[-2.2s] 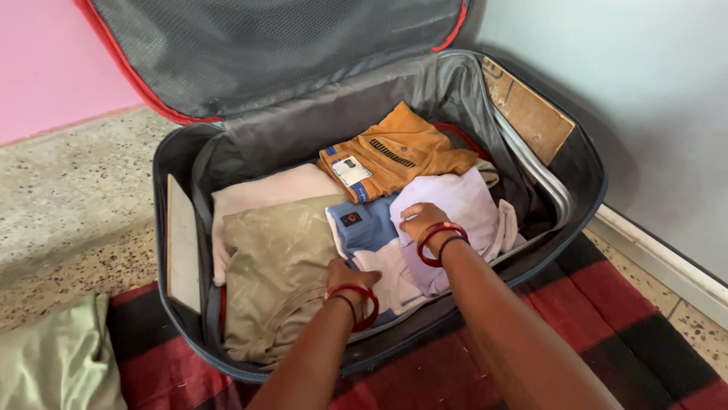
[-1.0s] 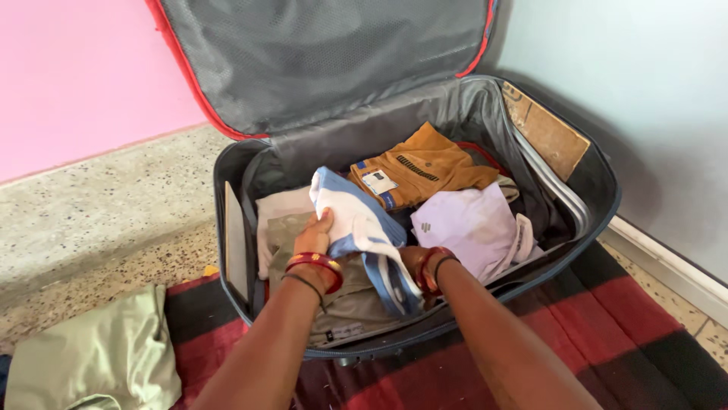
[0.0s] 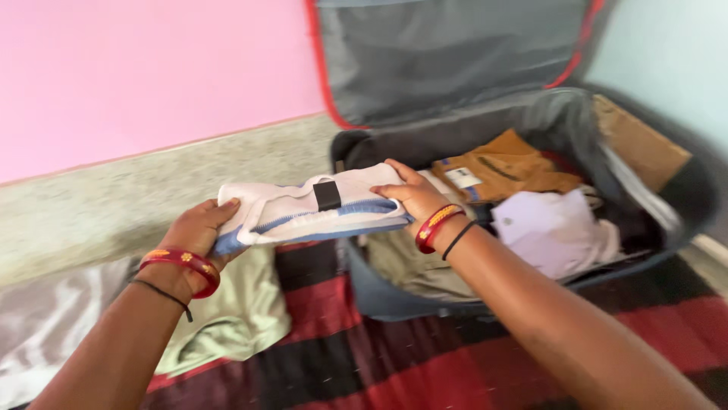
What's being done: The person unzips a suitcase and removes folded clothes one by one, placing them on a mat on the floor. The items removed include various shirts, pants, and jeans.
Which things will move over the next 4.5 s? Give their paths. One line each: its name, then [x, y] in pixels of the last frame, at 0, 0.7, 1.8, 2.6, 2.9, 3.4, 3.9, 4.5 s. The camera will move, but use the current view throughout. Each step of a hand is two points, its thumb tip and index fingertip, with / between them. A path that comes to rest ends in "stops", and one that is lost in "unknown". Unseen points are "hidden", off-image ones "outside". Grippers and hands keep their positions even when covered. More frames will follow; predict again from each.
blue and white striped shirt: [313, 208] [196, 265] [207, 306] stops
khaki t-shirt: [412, 260] [412, 260] [412, 260] [412, 260] [421, 247] [417, 244] [422, 244] [429, 236]
left hand: [231, 199]/[241, 204] [130, 293]/[137, 284] [252, 273]/[218, 222] [397, 254]/[378, 226] [384, 255]/[368, 249] [379, 266]/[373, 265] [380, 270]/[374, 267] [396, 248]/[383, 246]
right hand: [377, 188]/[378, 162] [251, 248]/[249, 219] [310, 251]/[285, 204] [469, 248]/[476, 220] [471, 257]/[484, 248] [454, 269]/[467, 260] [456, 264]/[469, 261] [461, 237]/[463, 242]

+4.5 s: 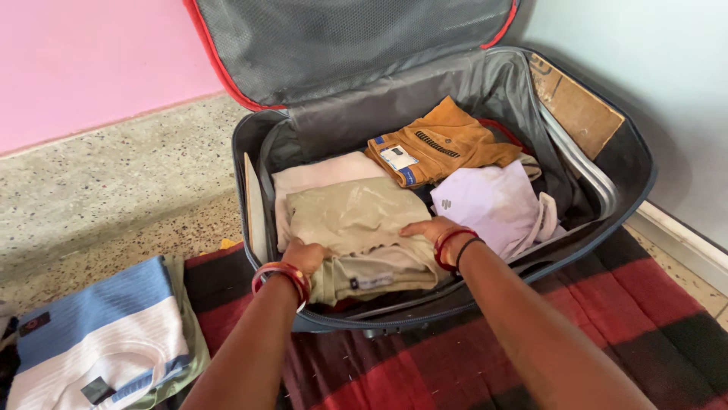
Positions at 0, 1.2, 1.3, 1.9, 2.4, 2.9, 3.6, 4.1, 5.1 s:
khaki t-shirt: [362, 237] [175, 221] [135, 242] [72, 306] [132, 320] [122, 323] stops
pale pink t-shirt: [322, 174] [322, 174] [322, 174] [322, 174] [322, 174] [322, 174] [322, 174] [322, 174] [347, 200]
left hand: [332, 248]/[319, 245] [35, 189]/[72, 186] outside/[34, 215] outside [86, 396]/[55, 372] [79, 348]/[18, 303] [254, 245]/[208, 185] [336, 226]/[302, 197] [315, 211]/[306, 193]
right hand: [402, 230]/[406, 233] [269, 143]/[264, 150] [229, 160]/[223, 166] [145, 237]/[146, 230] [205, 340]/[206, 302] [195, 302]/[184, 243] [320, 225]/[316, 158] [418, 209]/[440, 171] [387, 205]/[405, 202]

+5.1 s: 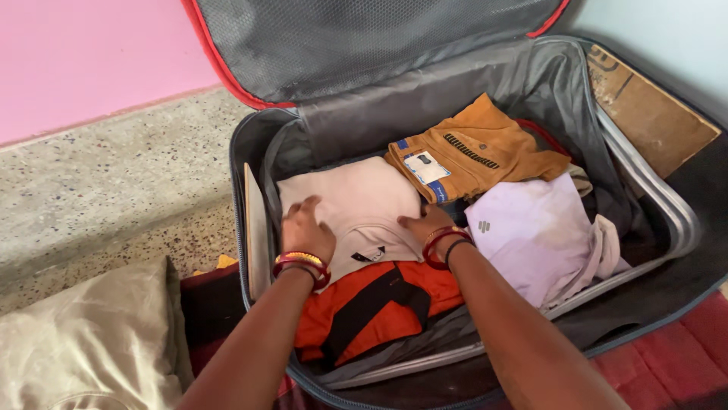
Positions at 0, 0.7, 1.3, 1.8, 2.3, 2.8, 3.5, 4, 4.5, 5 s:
pale pink t-shirt: [353, 214] [353, 208] [356, 221] [345, 201] [175, 218] [95, 303] [141, 319] [145, 316] [90, 319] [54, 266]
left hand: [314, 228]/[304, 205] [311, 221]/[302, 214] [325, 240]/[317, 236] [260, 191]/[267, 185] outside outside outside outside outside outside
right hand: [400, 219]/[421, 213] [410, 194]/[410, 193] [403, 214]/[405, 218] [422, 160]/[419, 161] [264, 165]/[268, 164] [81, 277]/[96, 275] [187, 356]/[198, 343] [172, 350]/[179, 332] outside outside

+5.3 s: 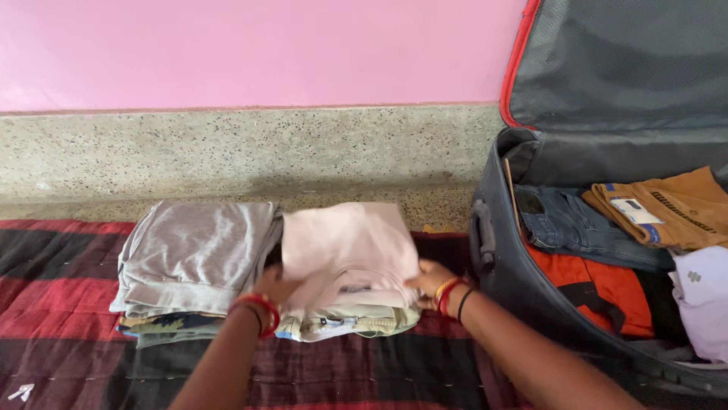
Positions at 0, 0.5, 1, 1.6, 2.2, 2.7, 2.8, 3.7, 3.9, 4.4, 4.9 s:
pale pink t-shirt: [347, 253] [346, 257] [331, 246] stops
lavender shorts: [703, 302] [703, 302] [703, 302] [703, 302] [703, 302] [703, 320] [690, 318] [676, 315] [683, 309] [709, 297] [714, 280]
left hand: [301, 277]/[292, 263] [285, 288]/[266, 251] [323, 297]/[334, 244] [513, 261]/[513, 187] [651, 329]/[648, 268] [688, 356]/[668, 311] [695, 358]/[659, 323] [706, 353]/[676, 340] [724, 334]/[695, 318] [727, 301]/[705, 280] [697, 251]/[684, 237]
right hand: [403, 276]/[401, 263] [405, 291]/[416, 264] [407, 304]/[404, 261] [539, 269]/[554, 213] [723, 317]/outside outside outside outside outside outside outside

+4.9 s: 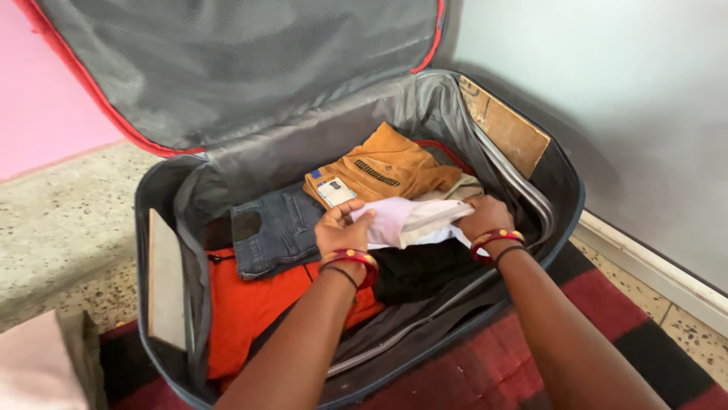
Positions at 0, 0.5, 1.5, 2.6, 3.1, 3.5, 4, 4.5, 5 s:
lavender shorts: [412, 222] [331, 233] outside outside outside outside stops
left hand: [373, 212]/[362, 202] [240, 199]/[230, 188] outside outside outside outside outside outside outside
right hand: [449, 216]/[457, 208] [375, 212]/[386, 188] outside outside outside outside outside outside [23, 308]/outside

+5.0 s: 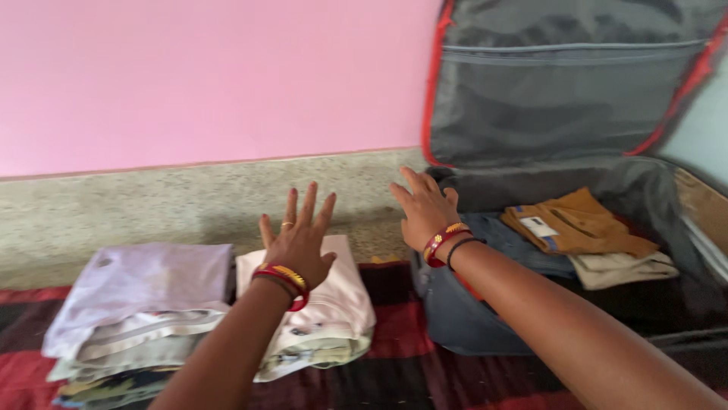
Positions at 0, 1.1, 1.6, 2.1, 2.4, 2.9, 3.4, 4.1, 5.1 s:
mustard brown pants with tag: [574, 225] [574, 225] [574, 225] [574, 225] [574, 225] [558, 233] [519, 244] [510, 256] [291, 245]
left hand: [333, 259]/[331, 195] [486, 305]/[482, 257] [460, 286]/[441, 281] [475, 263]/[463, 257] [496, 276]/[489, 237] [509, 272]/[502, 232] [470, 230]/[454, 222] [496, 257]/[493, 257] [212, 229]/[229, 236]
right hand: [410, 223]/[394, 189] [563, 289]/[567, 262] [528, 282]/[531, 287] [523, 299]/[532, 301] [547, 252]/[549, 260] [546, 245]/[547, 249] [563, 256]/[556, 253] [560, 248]/[547, 247] [352, 224]/[338, 225]

